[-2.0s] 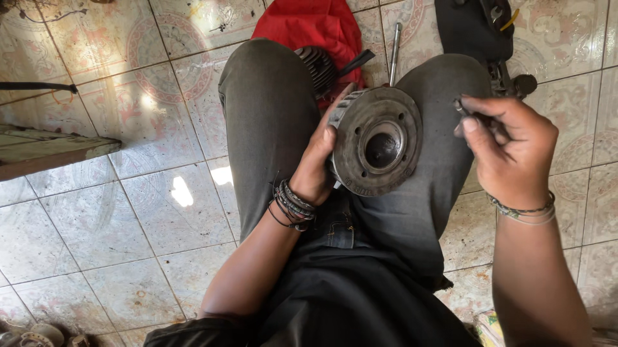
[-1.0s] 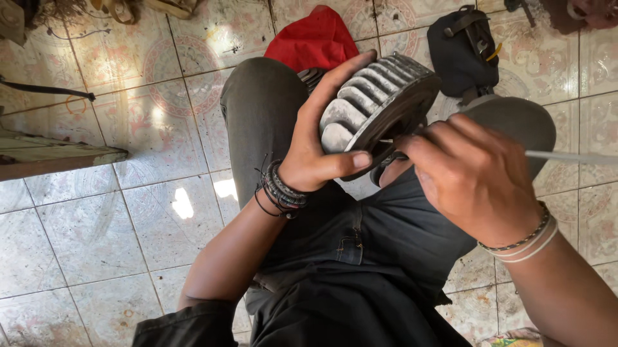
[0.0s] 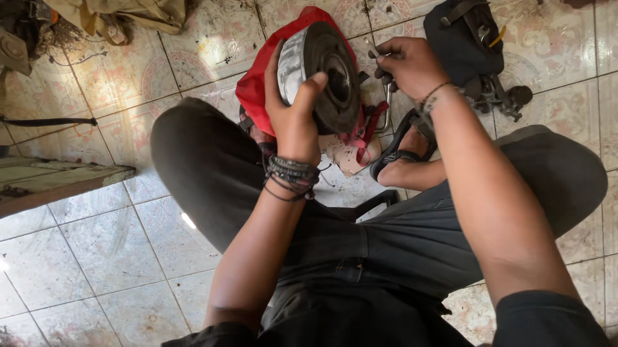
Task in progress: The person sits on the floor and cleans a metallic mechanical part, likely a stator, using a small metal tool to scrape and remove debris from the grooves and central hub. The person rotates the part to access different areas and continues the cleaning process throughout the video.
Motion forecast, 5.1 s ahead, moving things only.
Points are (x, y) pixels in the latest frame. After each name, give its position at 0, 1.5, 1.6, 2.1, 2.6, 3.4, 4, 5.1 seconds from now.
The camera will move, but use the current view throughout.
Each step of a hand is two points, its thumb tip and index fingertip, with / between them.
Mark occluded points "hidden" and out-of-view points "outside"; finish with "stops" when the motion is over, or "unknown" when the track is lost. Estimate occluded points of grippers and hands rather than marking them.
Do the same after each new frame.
round finned metal engine part: (319, 77) (336, 55) (341, 53) (370, 90) (368, 85) (370, 88) (364, 94) (369, 91)
small dark piece of sandpaper: hidden outside (424, 4) (409, 107) hidden hidden hidden hidden
left hand: (319, 77)/(281, 46) (308, 69)/(304, 19) (310, 66)/(308, 7) (356, 126)/(356, 30) (372, 114)/(355, 28) (379, 130)/(358, 43) (372, 128)/(353, 41) (367, 134)/(361, 49)
right hand: (377, 58)/(373, 56) outside outside (404, 98)/(406, 91) (393, 122)/(383, 106) (397, 119)/(392, 125) (410, 126)/(399, 114) (373, 141)/(368, 137)

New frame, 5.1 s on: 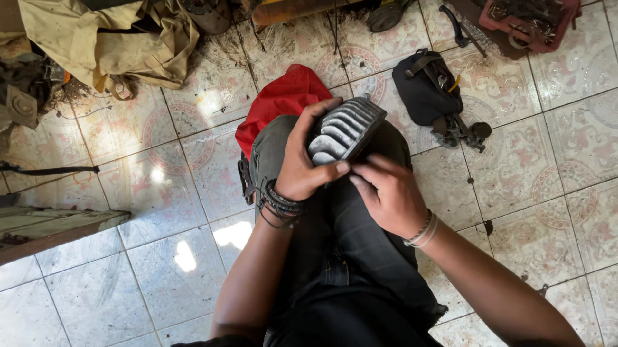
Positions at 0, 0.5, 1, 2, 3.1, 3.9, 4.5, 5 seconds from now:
right hand: (355, 175)/(350, 171) (356, 171)/(349, 165) (359, 173)/(348, 172) (356, 178)/(345, 182) (361, 175)/(351, 172) (354, 176)/(351, 174) (364, 166)/(356, 164) (363, 175)/(350, 181)

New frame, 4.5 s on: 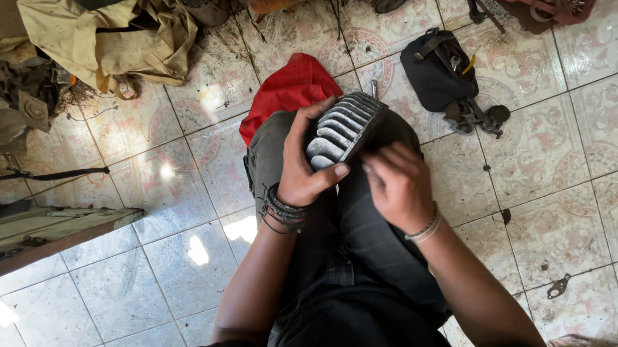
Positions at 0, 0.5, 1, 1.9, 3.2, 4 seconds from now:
left hand: (344, 170)/(331, 102) (344, 169)/(330, 103) (341, 141)/(324, 91) (345, 152)/(325, 95) (356, 173)/(323, 114) (362, 180)/(325, 117)
right hand: (367, 163)/(359, 161) (366, 173)/(352, 179) (364, 150)/(358, 150) (395, 152)/(390, 143) (363, 158)/(360, 156) (344, 135)/(347, 123)

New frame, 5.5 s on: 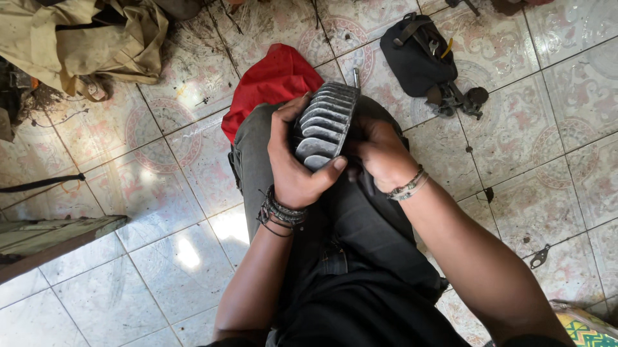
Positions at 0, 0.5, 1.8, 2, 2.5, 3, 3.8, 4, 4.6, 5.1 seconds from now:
left hand: (346, 162)/(307, 105) (345, 150)/(303, 98) (338, 146)/(302, 96) (339, 142)/(306, 94) (348, 152)/(307, 97) (346, 146)/(305, 93) (345, 153)/(305, 99) (340, 143)/(301, 95) (342, 146)/(304, 98) (344, 148)/(304, 99)
right hand: (332, 139)/(327, 135) (349, 124)/(347, 123) (362, 108)/(376, 120) (367, 133)/(371, 126) (344, 143)/(339, 120) (334, 125)/(334, 117) (349, 133)/(346, 131) (354, 125)/(353, 129) (340, 137)/(352, 141) (346, 139)/(347, 138)

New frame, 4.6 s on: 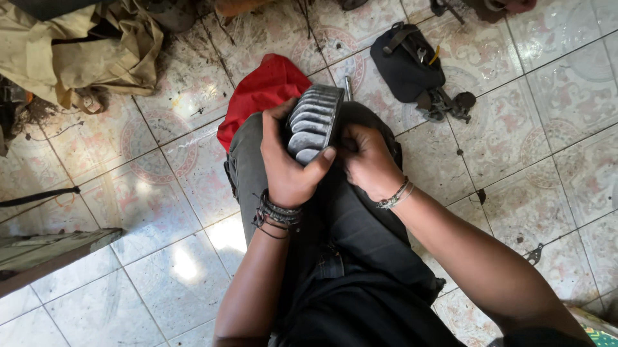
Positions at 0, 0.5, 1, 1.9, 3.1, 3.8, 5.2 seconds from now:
left hand: (333, 151)/(296, 105) (335, 152)/(296, 106) (336, 151)/(298, 107) (332, 155)/(301, 91) (336, 159)/(301, 100) (334, 156)/(300, 100) (330, 139)/(299, 91)
right hand: (333, 143)/(343, 146) (338, 144)/(339, 143) (341, 131)/(339, 132) (349, 154)/(344, 145) (346, 167)/(346, 173) (353, 134)/(355, 138) (351, 142)/(346, 143)

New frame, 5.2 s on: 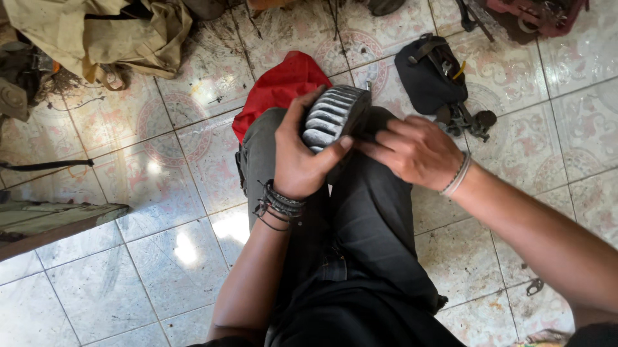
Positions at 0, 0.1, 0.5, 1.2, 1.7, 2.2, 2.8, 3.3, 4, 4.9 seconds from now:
round finned metal engine part: (337, 120) (335, 121) (342, 114) (341, 104) (340, 104) (338, 107) (340, 107) (344, 114) (342, 116) (370, 144)
left hand: (351, 141)/(326, 90) (347, 137)/(324, 88) (353, 102)/(331, 75) (339, 70)/(334, 42) (338, 74)/(331, 46) (341, 80)/(331, 49) (341, 76)/(334, 47) (341, 100)/(341, 55) (364, 148)/(338, 82) (377, 170)/(365, 123)
right hand: (371, 147)/(365, 148) (373, 132)/(367, 135) (386, 124)/(369, 119) (369, 121)/(360, 122) (382, 114)/(364, 113) (371, 141)/(361, 111) (381, 136)/(359, 120) (387, 127)/(364, 121) (367, 174)/(350, 171) (380, 178)/(372, 180)

